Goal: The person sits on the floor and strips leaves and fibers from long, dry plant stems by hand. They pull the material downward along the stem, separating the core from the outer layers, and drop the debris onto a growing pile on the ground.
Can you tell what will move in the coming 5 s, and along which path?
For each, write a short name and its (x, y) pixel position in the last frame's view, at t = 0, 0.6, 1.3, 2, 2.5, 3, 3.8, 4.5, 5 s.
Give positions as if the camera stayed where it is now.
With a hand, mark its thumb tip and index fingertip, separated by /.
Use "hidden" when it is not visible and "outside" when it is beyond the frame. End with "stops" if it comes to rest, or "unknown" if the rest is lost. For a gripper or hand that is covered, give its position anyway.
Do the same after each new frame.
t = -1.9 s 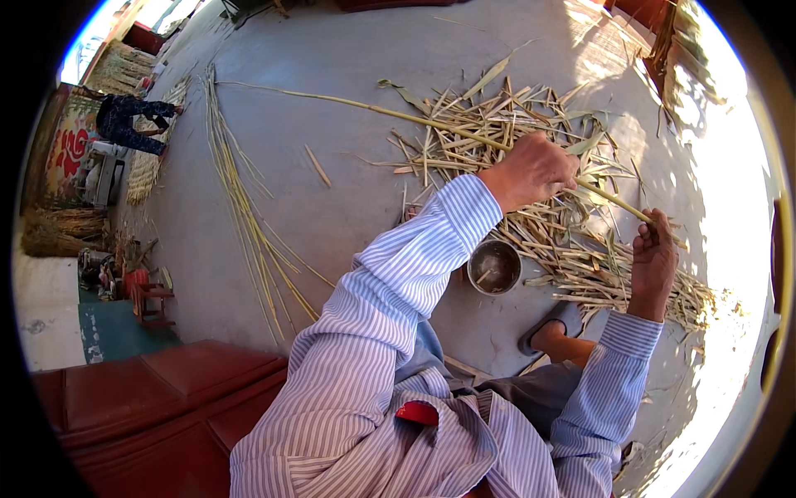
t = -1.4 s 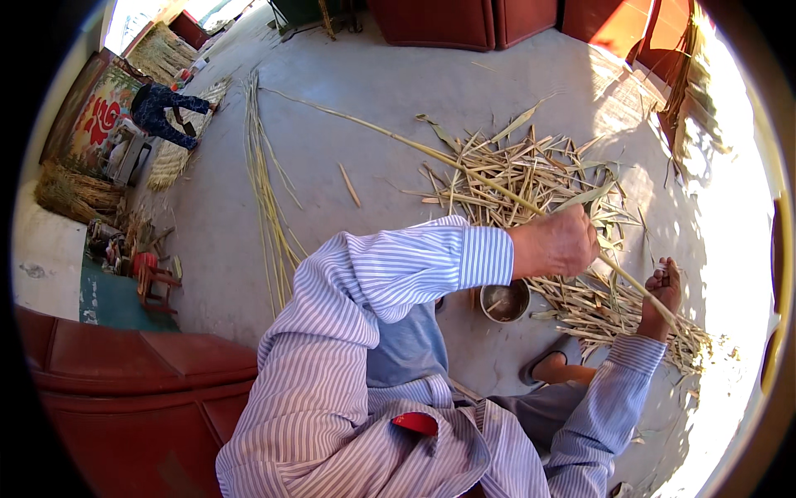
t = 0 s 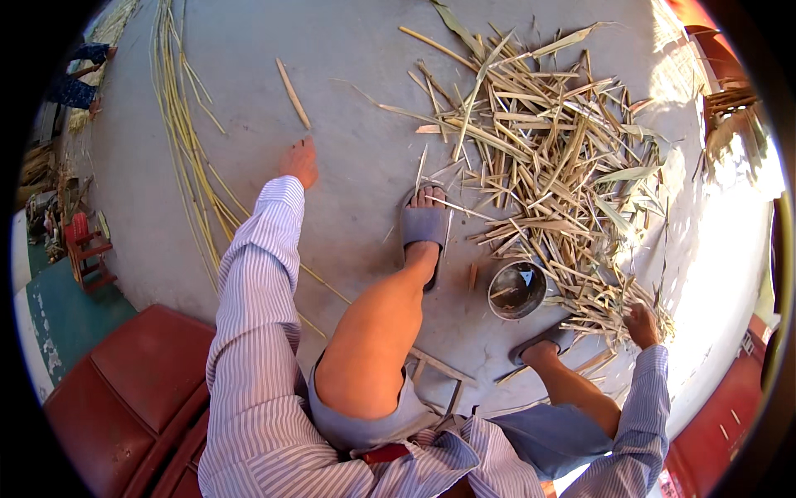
short dry husk piece: (294, 93) (330, 79) hidden hidden hidden hidden hidden hidden hidden
long dry leafy stem: hidden hidden hidden (641, 309) (649, 365) (698, 420) (693, 380) (699, 358) (694, 353)
left hand: (308, 161)/(307, 145) (323, 148)/(328, 127) (544, 274)/(547, 274) (524, 297)/(528, 295) (617, 298)/(629, 292) (689, 422)/(710, 417) (677, 356)/(681, 342) (654, 305)/(661, 284) (686, 358)/(701, 365)
right hand: (627, 319)/(632, 306) (618, 323)/(624, 317) (585, 351)/(586, 348) (626, 282)/(620, 285) (639, 352)/(637, 350) (701, 377)/(702, 371) (700, 394)/(702, 384) (711, 384)/(710, 374) (711, 356)/(699, 349)

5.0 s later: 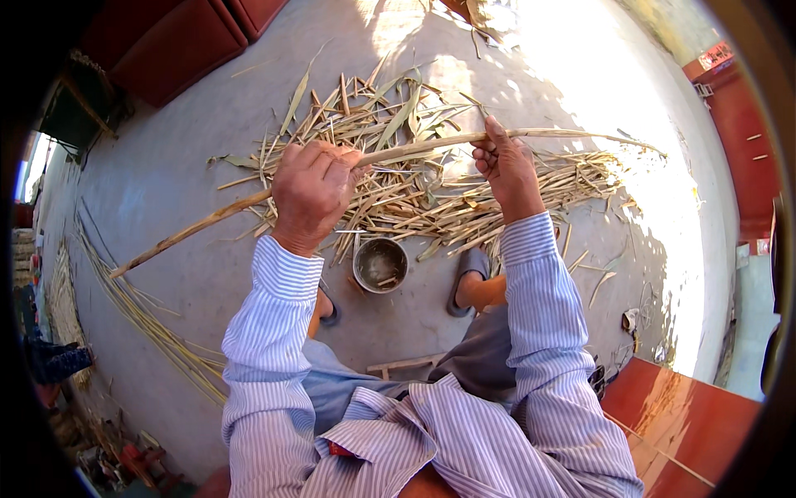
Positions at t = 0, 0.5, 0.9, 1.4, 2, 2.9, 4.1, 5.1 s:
long dry leafy stem: (417, 148) (420, 144) (410, 150) (422, 140) (418, 131) (419, 142) (443, 140) (434, 145)
left hand: (363, 168)/(359, 155) (369, 166)/(360, 150) (320, 131)/(308, 140) (349, 149)/(341, 152) (360, 155)/(343, 147) (368, 169)/(360, 156) (327, 178)/(312, 179) (374, 171)/(368, 168)
right hand: (492, 118)/(483, 133) (489, 121)/(478, 132) (499, 121)/(492, 132) (505, 114)/(494, 113) (501, 117)/(490, 115) (507, 115)/(494, 118) (513, 115)/(503, 120) (517, 119)/(505, 117)

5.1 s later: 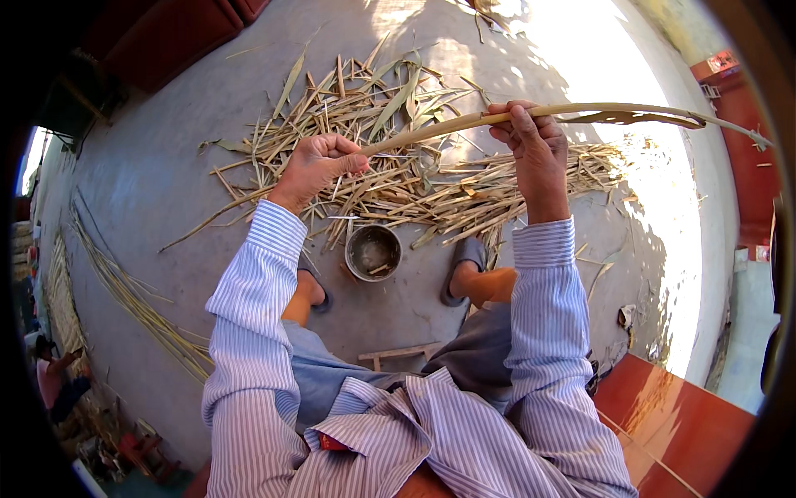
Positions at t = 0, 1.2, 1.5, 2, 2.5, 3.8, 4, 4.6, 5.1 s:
long dry leafy stem: (429, 132) (437, 131) (438, 134) (441, 129) (437, 137) (428, 134) (425, 138) (411, 135) (382, 136)
left hand: (365, 158)/(359, 155) (372, 150)/(364, 143) (334, 154)/(328, 149) (388, 145)/(384, 139) (351, 101)/(348, 104) (362, 131)/(357, 134) (325, 107)/(322, 111) (355, 147)/(347, 143) (353, 132)/(337, 131)
right hand: (520, 107)/(508, 104) (508, 112)/(494, 118) (549, 121)/(537, 122) (510, 115)/(501, 115) (525, 121)/(516, 119) (552, 127)/(544, 128) (555, 128)/(547, 127) (553, 122)/(547, 121) (568, 127)/(560, 129)

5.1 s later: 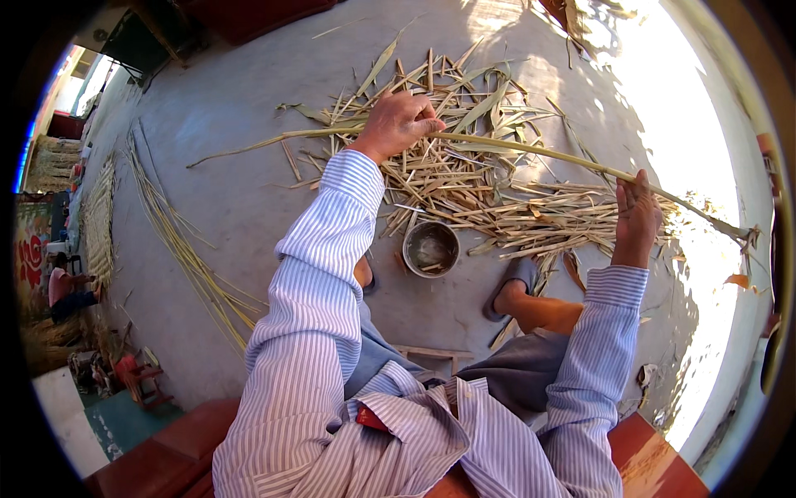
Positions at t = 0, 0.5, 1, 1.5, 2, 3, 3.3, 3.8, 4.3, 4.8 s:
long dry leafy stem: (473, 139) (520, 139) (545, 133) (546, 146) (523, 142) (504, 156) (524, 149) (521, 151) (510, 146) (524, 148)
left hand: (447, 128)/(430, 123) (455, 134)/(440, 125) (423, 118)/(418, 111) (538, 153)/(533, 140) (488, 144)/(479, 131) (445, 116)/(437, 106) (490, 145)/(485, 130) (491, 155)/(483, 147) (463, 147)/(451, 145) (508, 151)/(503, 142)
right hand: (644, 173)/(636, 173) (628, 161)/(617, 163) (624, 159)/(620, 151) (577, 153)/(567, 144) (599, 156)/(583, 152) (604, 173)/(593, 171) (592, 161)/(580, 158) (576, 151)/(562, 152) (588, 153)/(574, 150) (575, 147)/(557, 148)

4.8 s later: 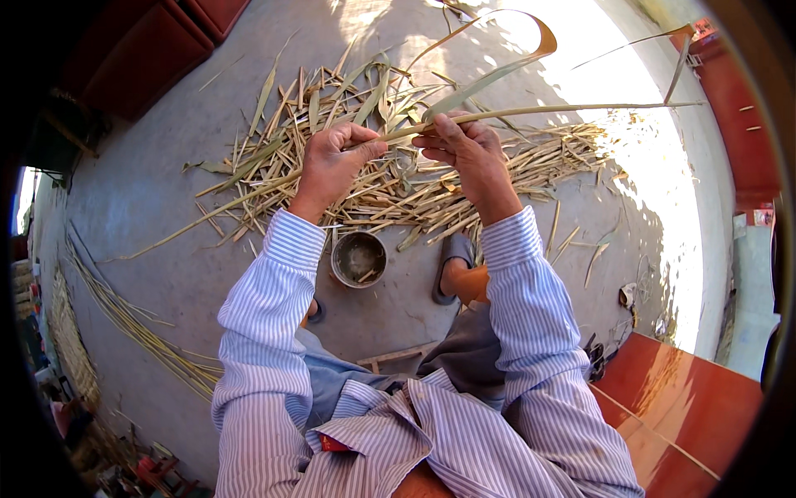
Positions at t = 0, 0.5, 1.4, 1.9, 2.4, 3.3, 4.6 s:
long dry leafy stem: (392, 136) (379, 156) (365, 144) (361, 144) (352, 142) (363, 139) (346, 139)
left hand: (379, 145)/(372, 137) (299, 118)/(289, 118) (301, 126)/(297, 128) (326, 150)/(315, 138) (285, 121)/(270, 113) (340, 156)/(326, 152) (321, 134)/(309, 115)
right hand: (442, 114)/(427, 122) (464, 122)/(454, 129) (461, 111)/(450, 118) (469, 108)/(463, 121) (471, 108)/(460, 121) (455, 104)/(445, 111) (464, 116)/(456, 121)

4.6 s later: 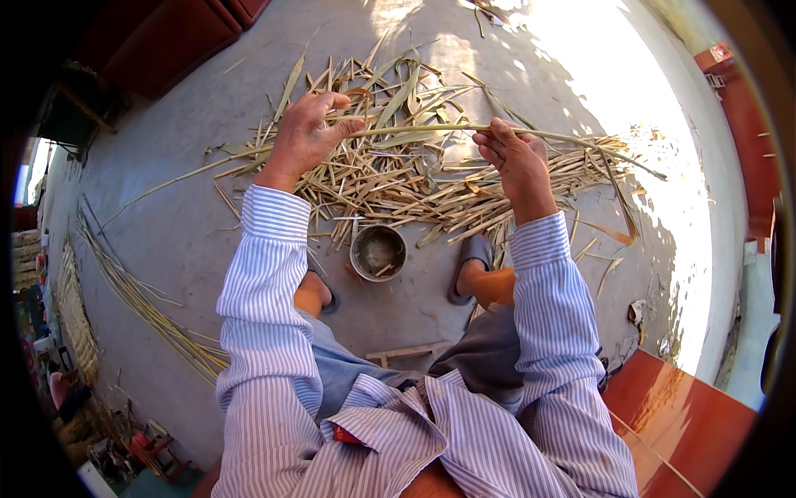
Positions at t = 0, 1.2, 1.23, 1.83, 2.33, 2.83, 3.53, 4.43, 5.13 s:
long dry leafy stem: (379, 131) (363, 134) (363, 134) (359, 128) (369, 144) (350, 154) (368, 153) (339, 115) (335, 132)
left hand: (355, 123)/(344, 103) (273, 95)/(265, 95) (272, 98)/(262, 97) (330, 136)/(323, 134) (373, 150)/(365, 146) (401, 151)/(396, 144) (318, 90)/(314, 94) (374, 121)/(366, 117) (372, 128)/(364, 125)
right hand: (499, 119)/(490, 123) (507, 117)/(499, 120) (508, 117)/(501, 120) (508, 108)/(499, 114) (473, 109)/(465, 113) (469, 112)/(457, 117) (484, 118)/(474, 123) (499, 108)/(487, 113) (475, 108)/(464, 98)

